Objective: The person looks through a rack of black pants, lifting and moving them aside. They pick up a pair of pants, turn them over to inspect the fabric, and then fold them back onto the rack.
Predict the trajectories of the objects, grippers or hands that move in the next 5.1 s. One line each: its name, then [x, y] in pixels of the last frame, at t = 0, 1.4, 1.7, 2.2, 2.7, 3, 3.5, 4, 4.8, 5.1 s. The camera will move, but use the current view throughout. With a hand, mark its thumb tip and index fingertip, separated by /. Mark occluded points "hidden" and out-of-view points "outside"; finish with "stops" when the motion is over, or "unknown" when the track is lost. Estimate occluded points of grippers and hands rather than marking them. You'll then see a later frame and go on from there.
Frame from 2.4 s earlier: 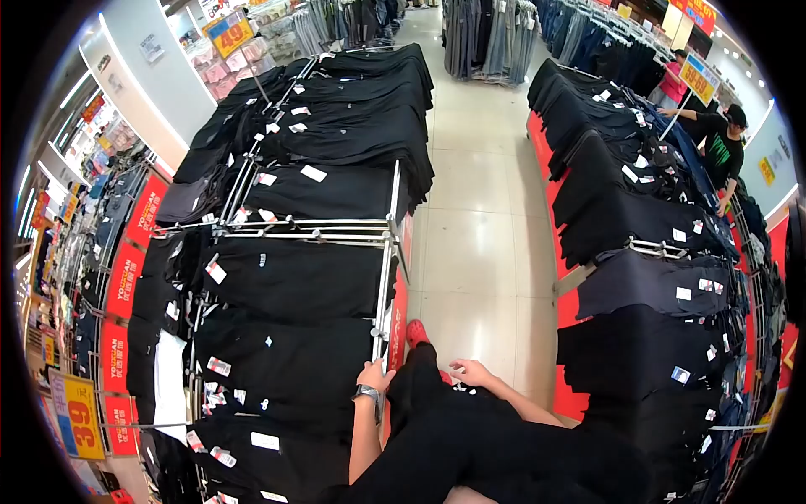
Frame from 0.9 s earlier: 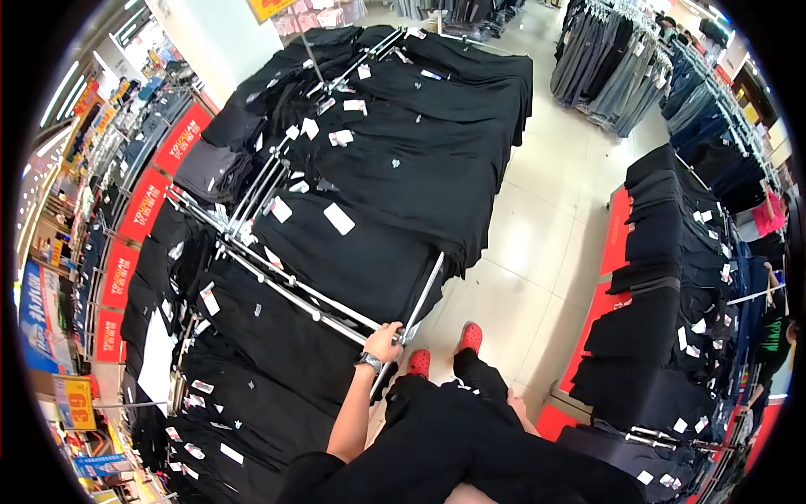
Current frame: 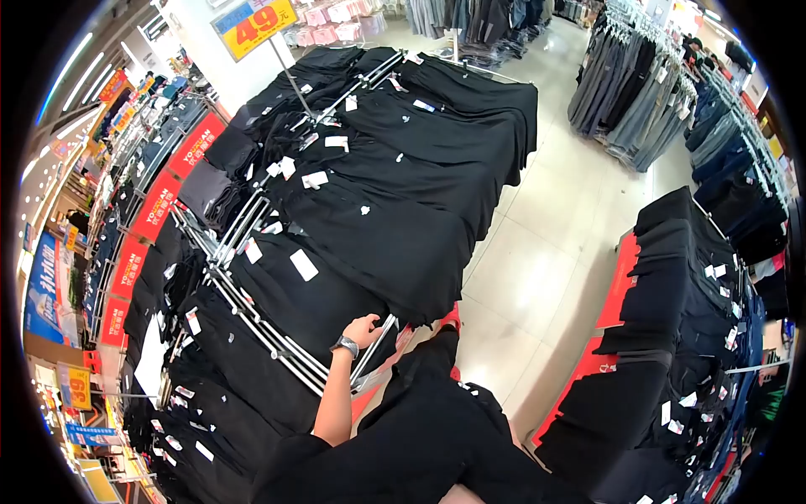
left hand: [383, 330]/[378, 319] [431, 200]/[422, 196] [458, 198]/[447, 195] [461, 189]/[448, 181] [459, 154]/[445, 150] [455, 147]/[441, 145] [428, 141]/[417, 139] [381, 101]/[376, 96] [375, 112]/[362, 102] [386, 82]/[381, 80]
right hand: [504, 417]/[501, 417] [558, 263]/[557, 268] [572, 261]/[571, 267] [573, 258]/[573, 261] [577, 218]/[577, 223] [566, 185]/[567, 190] [485, 113]/[486, 114] [485, 128]/[483, 128] [490, 132]/[490, 133] [490, 105]/[488, 102]

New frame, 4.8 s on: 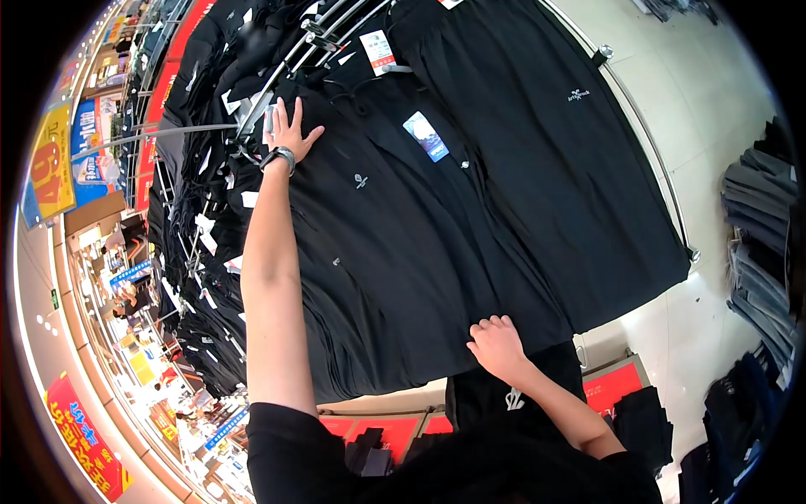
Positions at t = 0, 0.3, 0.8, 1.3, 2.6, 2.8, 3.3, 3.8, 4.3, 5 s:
black drawstring pants with blue tag: [469, 208] [469, 208] [469, 208] [469, 208] [469, 208] [469, 208] [469, 208] [469, 208] [469, 208] [463, 179]
left hand: [322, 127]/[299, 98] [328, 79]/[314, 73] [398, 53]/[386, 28] [391, 48]/[374, 34] [380, 35]/[354, 22] [375, 35]/[343, 21] [348, 91]/[320, 80] [346, 76]/[331, 76] [330, 91]/[313, 90] [336, 101]/[334, 106]
right hand: [472, 345]/[478, 336] [517, 310]/[526, 296] [533, 294]/[551, 274] [539, 289]/[549, 290] [557, 280]/[567, 276] [557, 280]/[567, 276] [474, 334]/[487, 321] [487, 330]/[490, 327] [463, 152]/[469, 139] [392, 63]/[409, 46]

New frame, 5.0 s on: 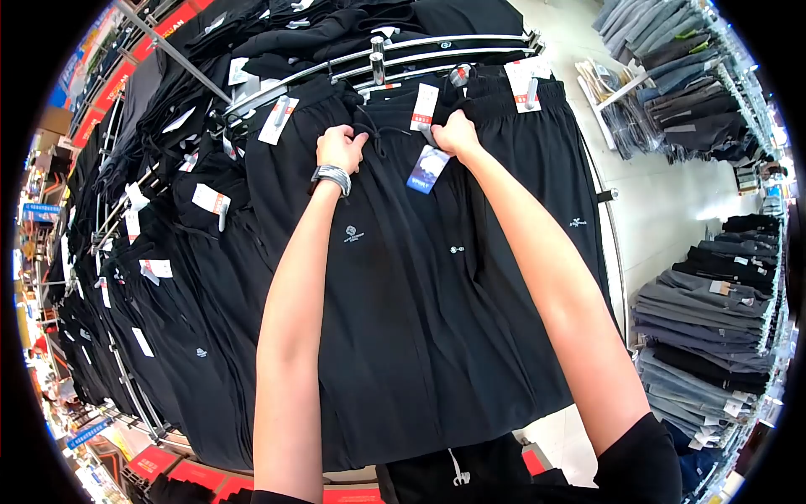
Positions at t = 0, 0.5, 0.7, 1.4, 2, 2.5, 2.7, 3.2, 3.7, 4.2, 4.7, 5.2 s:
black drawstring pants with blue tag: [441, 265] [448, 249] [448, 247] [444, 240] [440, 241] [450, 256] [453, 260] [462, 267] [466, 285] [478, 305] [479, 317] [473, 321]
left hand: [366, 135]/[357, 139] [365, 112]/[356, 113] [362, 110]/[356, 116] [364, 111]/[357, 121] [367, 111]/[359, 121] [410, 299]/[404, 302] [429, 296]/[416, 298] [440, 303]/[427, 308] [449, 394]/[431, 393] [451, 416]/[432, 414] [440, 422]/[431, 425] [444, 445]/[436, 455]
right hand: [434, 127]/[452, 119] [452, 78]/[455, 77] [447, 78]/[453, 81] [440, 87]/[444, 83] [437, 98]/[435, 68] [486, 271]/[501, 270] [483, 271]/[498, 277] [503, 271]/[507, 275] [514, 384]/[531, 383] [536, 392]/[547, 393] [540, 393]/[542, 394] [536, 404]/[539, 400]

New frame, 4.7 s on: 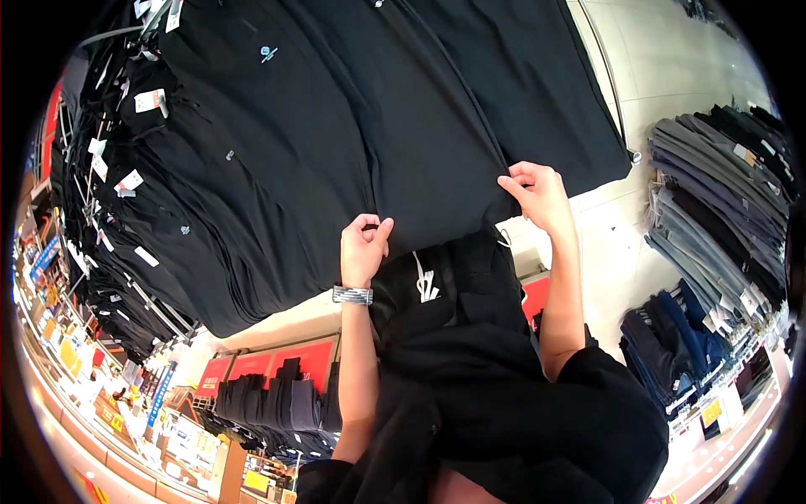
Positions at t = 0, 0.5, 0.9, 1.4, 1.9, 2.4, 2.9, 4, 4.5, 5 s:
black drawstring pants with blue tag: [416, 94] [409, 102] [406, 98] [371, 66] stops
black pants with round logo: [290, 116] [290, 116] [290, 116] [290, 116] [297, 126] [300, 126] [299, 130] [275, 122] stops
left hand: [390, 220]/[383, 226] [401, 250]/[395, 263] [392, 250]/[385, 247] [308, 245]/[297, 245] [333, 283]/[331, 283] [330, 282]/[330, 282] [327, 284]/[328, 284] [282, 307]/[280, 303] [279, 310]/[283, 311] [254, 286]/[257, 291]
right hand: [502, 179]/[510, 182] [500, 194]/[508, 191] [513, 195]/[518, 188] [362, 193]/[379, 179] [390, 249]/[409, 248] [405, 243]/[418, 245] [412, 245]/[421, 244] [315, 293]/[306, 284] [313, 296]/[312, 290] [310, 290]/[309, 280]

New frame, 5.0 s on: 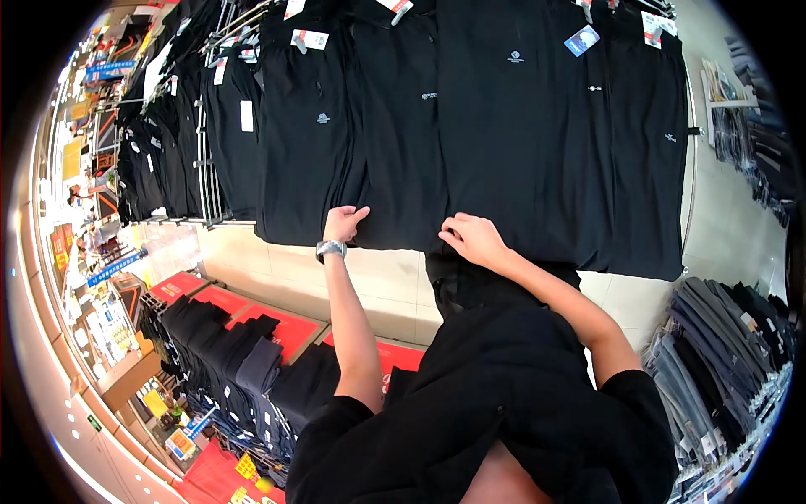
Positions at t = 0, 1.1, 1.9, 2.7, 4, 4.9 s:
black pants with small text logo: [401, 120] [415, 112] [411, 107] [410, 106] [402, 107] [399, 107]
left hand: [367, 208]/[362, 216] [375, 117]/[368, 117] [367, 113]/[359, 110] [370, 113]/[357, 109] [365, 213]/[353, 210] [358, 219]/[348, 213]
right hand: [446, 238]/[448, 231] [436, 118]/[448, 120] [446, 111]/[452, 115] [437, 114]/[449, 112] [442, 208]/[459, 212] [442, 208]/[455, 212]

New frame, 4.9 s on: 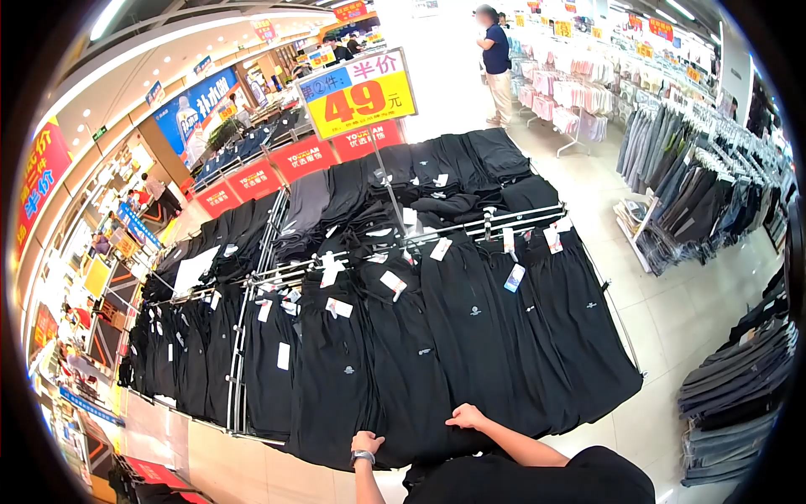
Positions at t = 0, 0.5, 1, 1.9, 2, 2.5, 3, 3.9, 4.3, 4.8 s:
left hand: [383, 439]/[374, 436] [380, 444]/[372, 443] [386, 452]/[376, 451] [465, 420]/[450, 413] [476, 418]/[459, 411] [478, 429]/[465, 417] [481, 430]/[471, 422] [515, 424]/[508, 418] [576, 406]/[567, 399] [584, 405]/[572, 399]
right hand: [446, 422]/[456, 424] [447, 424]/[457, 424] [447, 438]/[454, 437] [546, 393]/[556, 381] [548, 394]/[558, 380] [541, 401]/[547, 392] [562, 409]/[568, 403] [608, 391]/[612, 393] [631, 374]/[635, 366] [628, 372]/[632, 368]

